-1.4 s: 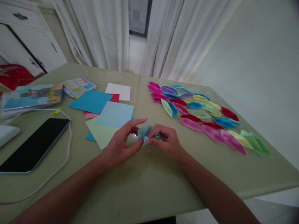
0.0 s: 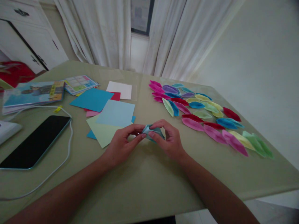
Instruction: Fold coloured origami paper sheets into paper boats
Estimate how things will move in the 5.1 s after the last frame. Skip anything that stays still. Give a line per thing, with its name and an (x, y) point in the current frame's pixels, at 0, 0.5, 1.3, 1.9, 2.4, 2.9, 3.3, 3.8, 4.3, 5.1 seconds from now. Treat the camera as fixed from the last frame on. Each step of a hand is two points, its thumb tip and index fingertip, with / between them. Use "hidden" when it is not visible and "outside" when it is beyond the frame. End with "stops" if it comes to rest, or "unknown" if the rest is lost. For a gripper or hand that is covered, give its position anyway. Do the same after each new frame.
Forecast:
light blue folded origami paper: (150, 132) (152, 133) (151, 137) (150, 143) (144, 134) (145, 121) (144, 127) (141, 127) (141, 126) (137, 147)
left hand: (146, 135)/(148, 129) (148, 139)/(149, 132) (147, 135)/(148, 135) (145, 131)/(143, 132) (137, 122)/(135, 127) (134, 124)/(132, 113) (140, 130)/(144, 119) (136, 129)/(141, 117) (136, 129)/(139, 129) (145, 134)/(144, 137)
right hand: (150, 133)/(151, 129) (151, 132)/(150, 131) (150, 132)/(153, 130) (151, 128)/(151, 136) (144, 136)/(149, 139) (154, 123)/(156, 118) (150, 130)/(151, 119) (150, 132)/(147, 119) (151, 129)/(151, 126) (151, 136)/(153, 137)

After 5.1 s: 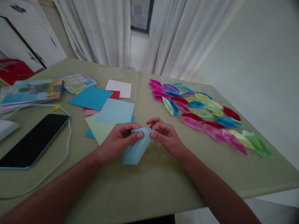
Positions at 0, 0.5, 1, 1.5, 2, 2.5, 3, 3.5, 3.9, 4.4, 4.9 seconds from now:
light blue folded origami paper: (137, 146) (138, 149) (141, 154) (137, 154) (138, 154) (141, 149) (148, 147) (149, 147) (150, 147) (152, 151) (152, 151)
left hand: (144, 133)/(144, 135) (144, 136)/(146, 134) (145, 141)/(145, 139) (144, 139)/(144, 141) (147, 138)/(144, 142) (147, 135)/(144, 135) (146, 134)/(149, 133) (147, 133)/(150, 134) (146, 130)/(146, 136) stops
right hand: (150, 135)/(152, 136) (149, 137)/(151, 139) (152, 139)/(151, 139) (152, 140)/(152, 138) (150, 143)/(152, 138) (147, 141)/(152, 137) (151, 132)/(155, 124) (150, 129)/(152, 130) (150, 129)/(151, 129) (146, 135)/(149, 132) (146, 135)/(150, 135)

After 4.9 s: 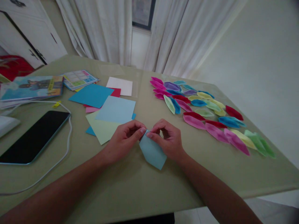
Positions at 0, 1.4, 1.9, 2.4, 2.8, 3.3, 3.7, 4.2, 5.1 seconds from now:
light blue folded origami paper: (153, 150) (155, 144) (158, 143) (155, 130) (151, 126) (151, 128) (154, 124) (150, 116) (149, 117)
left hand: (147, 129)/(147, 132) (149, 133)/(149, 133) (154, 142)/(152, 142) (152, 135)/(149, 133) (143, 125)/(142, 128) (145, 125)/(143, 130) (150, 131)/(146, 134) (138, 117)/(139, 119) (135, 120)/(136, 109)
right hand: (147, 134)/(152, 133) (154, 124)/(154, 126) (158, 120)/(157, 122) (164, 114)/(164, 117) (165, 115)/(163, 116) (166, 114)/(158, 116) (166, 113)/(160, 116) (165, 113)/(162, 113) (161, 116)/(162, 110)

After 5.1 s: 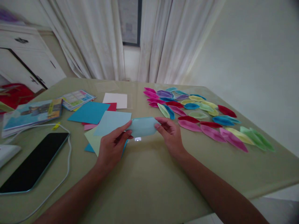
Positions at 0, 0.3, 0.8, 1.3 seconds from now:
left hand: (131, 132)/(131, 121) (130, 131)/(133, 126) (133, 133)/(135, 127) (132, 134)/(135, 132)
right hand: (155, 125)/(155, 119) (148, 133)/(151, 117) (147, 135)/(149, 125) (147, 135)/(147, 130)

